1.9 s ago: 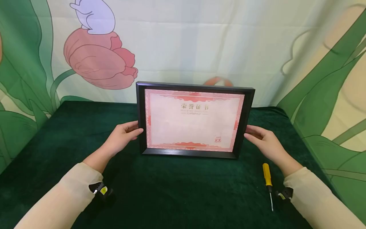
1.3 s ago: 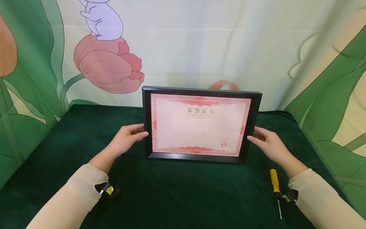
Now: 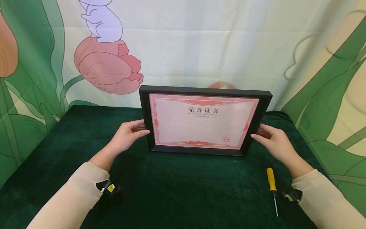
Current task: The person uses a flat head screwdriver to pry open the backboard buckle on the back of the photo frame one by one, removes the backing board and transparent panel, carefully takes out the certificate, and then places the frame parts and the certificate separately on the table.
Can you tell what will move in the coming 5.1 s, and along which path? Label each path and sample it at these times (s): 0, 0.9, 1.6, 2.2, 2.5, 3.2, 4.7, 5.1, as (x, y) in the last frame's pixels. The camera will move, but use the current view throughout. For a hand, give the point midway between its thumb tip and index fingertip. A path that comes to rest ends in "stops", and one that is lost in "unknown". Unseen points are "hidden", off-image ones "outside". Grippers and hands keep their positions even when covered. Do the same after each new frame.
black photo frame with certificate: (203, 122) (203, 122) (206, 124) (206, 126) (208, 127) (207, 131) (205, 146) (205, 149)
left hand: (152, 125) (153, 125) (156, 127) (155, 127) (156, 129) (157, 132) (154, 138) (155, 141)
right hand: (246, 128) (246, 128) (248, 130) (248, 132) (248, 133) (246, 136) (248, 140) (250, 142)

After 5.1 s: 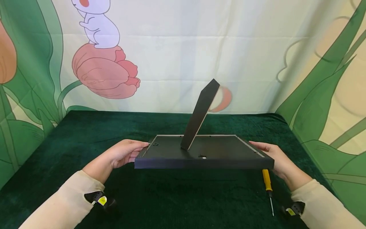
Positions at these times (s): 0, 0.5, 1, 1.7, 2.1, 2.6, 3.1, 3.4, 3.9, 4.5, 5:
black photo frame with certificate: (201, 151) (201, 155) (200, 157) (199, 160) (198, 161) (197, 162) stops
left hand: (152, 144) (152, 144) (152, 146) (153, 148) (152, 151) (153, 153) (153, 155) (153, 155) (153, 155) (153, 155) (155, 161)
right hand: (245, 143) (245, 145) (243, 147) (242, 150) (240, 151) stops

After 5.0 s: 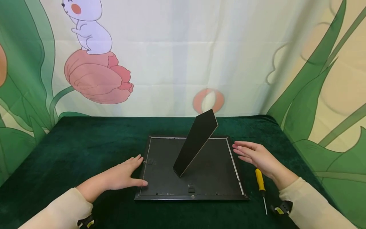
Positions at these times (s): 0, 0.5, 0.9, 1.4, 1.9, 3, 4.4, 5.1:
left hand: (149, 164) (150, 176) (150, 176) unknown
right hand: (232, 142) (221, 126) (215, 122) (213, 123) (214, 124) (217, 124) (223, 127) (224, 131)

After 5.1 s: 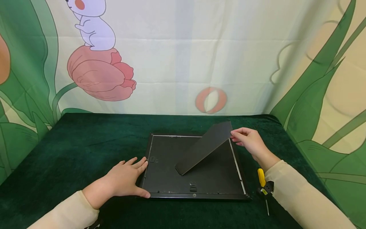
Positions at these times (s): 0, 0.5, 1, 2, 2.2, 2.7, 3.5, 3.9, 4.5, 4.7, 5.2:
right hand: (227, 130) (228, 133) (227, 136) (227, 141) (226, 142) (225, 140) (222, 145) (224, 144) (229, 158) (232, 165) (236, 170)

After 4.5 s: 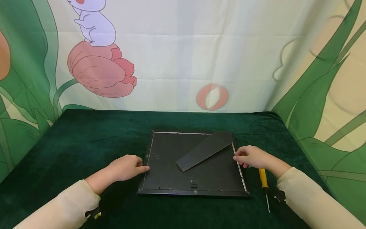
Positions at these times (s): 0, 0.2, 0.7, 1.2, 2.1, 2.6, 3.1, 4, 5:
yellow-handled flat head screwdriver: (264, 183) (264, 183) (264, 183) (264, 183) (266, 180) (252, 155) (203, 161) (171, 169) (155, 163)
right hand: (230, 156) (233, 162) (237, 167) (238, 170) (254, 160) (246, 140) (209, 153) (175, 166) (153, 162)

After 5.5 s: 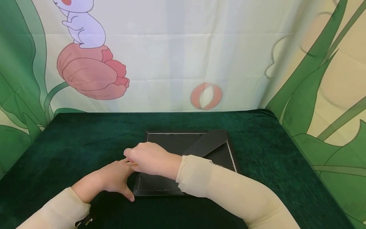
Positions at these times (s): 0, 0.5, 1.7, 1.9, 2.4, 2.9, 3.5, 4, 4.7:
yellow-handled flat head screwdriver: (155, 163) (163, 160) (172, 163) (171, 163) (165, 162) (162, 163) (161, 165) (162, 171) (161, 172)
right hand: (138, 161) (164, 158) (171, 149) (170, 150) (166, 149) (163, 150) (162, 154) (163, 160) (163, 161)

